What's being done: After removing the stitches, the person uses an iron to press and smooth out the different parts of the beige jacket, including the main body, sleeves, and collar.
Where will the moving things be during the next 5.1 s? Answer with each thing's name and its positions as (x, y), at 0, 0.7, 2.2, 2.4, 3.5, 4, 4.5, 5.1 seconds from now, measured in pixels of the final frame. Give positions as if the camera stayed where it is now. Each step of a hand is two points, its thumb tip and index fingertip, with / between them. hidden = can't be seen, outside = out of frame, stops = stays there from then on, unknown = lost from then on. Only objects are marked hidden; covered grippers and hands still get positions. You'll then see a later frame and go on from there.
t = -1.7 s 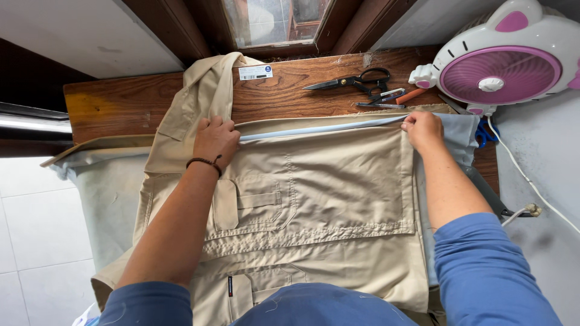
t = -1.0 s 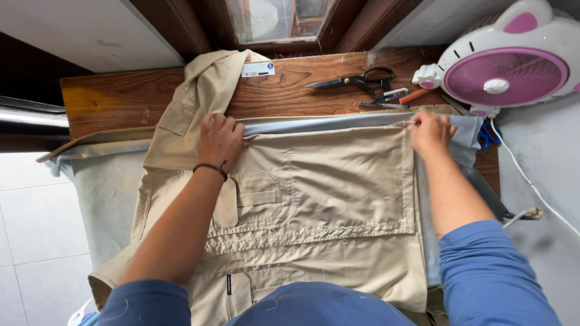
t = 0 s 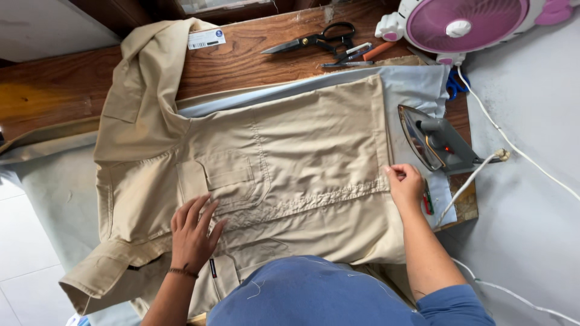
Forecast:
beige jacket: (249, 186) (241, 199) (242, 204) (242, 201) (240, 193) (240, 194) (242, 188) (241, 201)
grey electric iron: (437, 143) (425, 170) (325, 250) (327, 243) (282, 274) (325, 266) (322, 253) (354, 246)
left hand: (225, 220)/(217, 204) (202, 258)/(203, 247) (277, 260)/(277, 257) (289, 278)/(283, 282) (230, 257)/(218, 251) (167, 238)/(150, 247) (160, 242)/(154, 241) (171, 253)/(150, 266)
right hand: (386, 168)/(393, 170) (425, 148)/(442, 135) (320, 199)/(338, 181) (319, 199)/(334, 181) (282, 226)/(295, 213) (325, 214)/(339, 198) (306, 224)/(315, 210) (336, 203)/(352, 192)

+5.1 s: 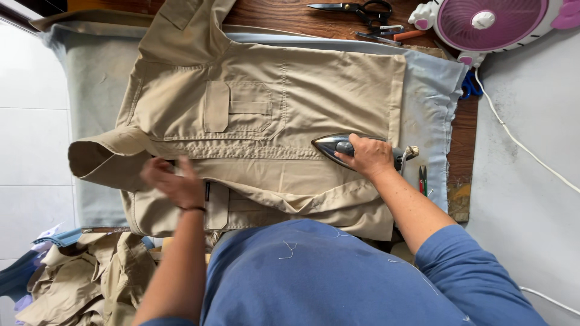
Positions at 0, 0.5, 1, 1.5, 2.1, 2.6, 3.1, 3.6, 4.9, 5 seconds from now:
grey electric iron: (355, 151) (344, 154) (333, 154) (300, 157) (351, 156) (340, 153) (341, 151) (302, 155) (197, 154) (198, 154)
left hand: (179, 154)/(158, 155) (283, 183)/(282, 156) (276, 183)/(279, 157) (229, 166)/(226, 142) (225, 165)/(215, 141) (216, 170)/(202, 150) (214, 172)/(199, 153) (175, 163)/(160, 162) (159, 165)/(141, 167) (150, 156)/(140, 169)
right hand: (339, 157)/(357, 149) (329, 164)/(343, 152) (318, 164)/(331, 151) (275, 165)/(292, 155) (331, 164)/(350, 156) (319, 161)/(336, 152) (321, 156)/(338, 148) (282, 164)/(300, 151) (179, 167)/(190, 154) (178, 167)/(188, 155)

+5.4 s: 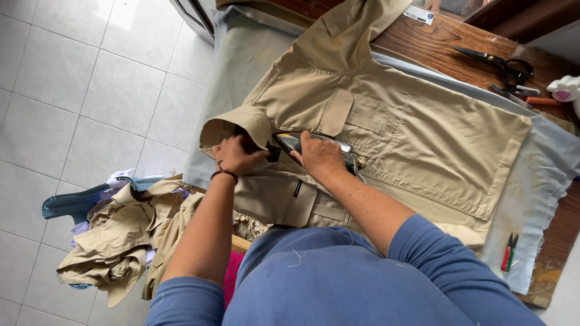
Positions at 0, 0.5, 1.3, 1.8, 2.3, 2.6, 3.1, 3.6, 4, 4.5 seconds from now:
grey electric iron: (314, 149) (317, 151) (335, 160) (419, 189) (380, 180) (389, 184) (357, 171) (358, 172) (359, 172) (427, 195)
left hand: (264, 156)/(248, 146) (262, 139)/(256, 144) (266, 136)/(254, 140) (267, 135)/(251, 138) (299, 174)/(306, 161) (312, 176)/(314, 153) (306, 178)/(309, 153) (303, 178)/(302, 152) (304, 177)/(304, 149) (320, 175)/(314, 157)
right hand: (294, 154)/(308, 146) (297, 156)/(312, 147) (314, 163)/(328, 155) (400, 187)/(424, 182) (358, 177)/(380, 175) (369, 180)/(390, 179) (336, 167)/(352, 165) (337, 171)/(354, 164) (338, 172)/(355, 167) (406, 193)/(431, 188)

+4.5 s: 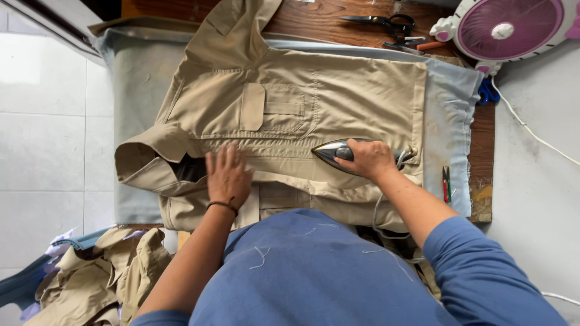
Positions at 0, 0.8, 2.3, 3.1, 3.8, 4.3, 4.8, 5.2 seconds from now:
beige jacket: (283, 136) (283, 136) (279, 143) (275, 132) (248, 120) (265, 128) (249, 123) (249, 119)
grey electric iron: (355, 158) (297, 151) (279, 117) (240, 107) (217, 97) (219, 99) (214, 105) (209, 93)
left hand: (254, 172)/(243, 156) (237, 177)/(227, 159) (200, 151)/(197, 154) (176, 150)/(177, 150) (158, 160)/(120, 159) (175, 144)/(174, 149) (96, 158)/(99, 169) (172, 151)/(120, 130)
right hand: (337, 162)/(356, 151) (277, 159)/(292, 148) (261, 122)/(276, 113) (223, 121)/(237, 107) (199, 107)/(212, 91) (200, 108)/(213, 91) (200, 125)/(208, 105) (191, 106)/(203, 90)

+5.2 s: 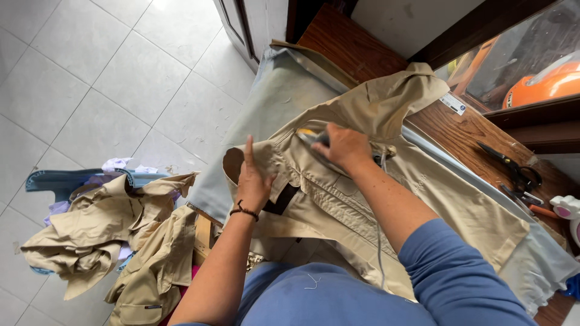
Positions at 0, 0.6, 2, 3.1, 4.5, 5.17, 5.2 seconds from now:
beige jacket: (353, 186) (356, 201) stops
grey electric iron: (335, 147) (378, 188) (490, 222) (454, 279) (500, 233) (425, 252) (432, 254)
left hand: (275, 174)/(249, 137) (269, 167)/(259, 150) (269, 170)/(255, 153) stops
right hand: (314, 149)/(331, 140) (356, 183)/(376, 183) (493, 202)/(510, 216) (431, 273)/(448, 278) (505, 211)/(518, 226) (416, 237)/(427, 247) (421, 238)/(430, 250)

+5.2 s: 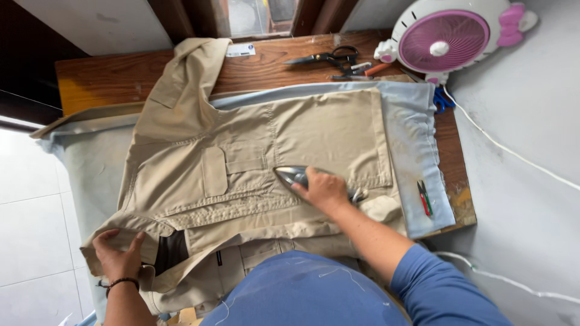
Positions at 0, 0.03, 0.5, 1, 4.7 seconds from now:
beige jacket: (252, 190) (250, 190) (250, 188) (250, 187) (155, 236)
grey electric iron: (313, 183) (319, 180) (289, 205) (349, 166) (413, 150)
left hand: (142, 234)/(115, 233) (141, 233)/(115, 233) (108, 227)/(102, 242) (120, 229)/(122, 225) outside
right hand: (296, 179)/(313, 178) (300, 177)/(318, 178) (273, 224)/(286, 211) (328, 164)/(347, 156) (404, 187)/(422, 189)

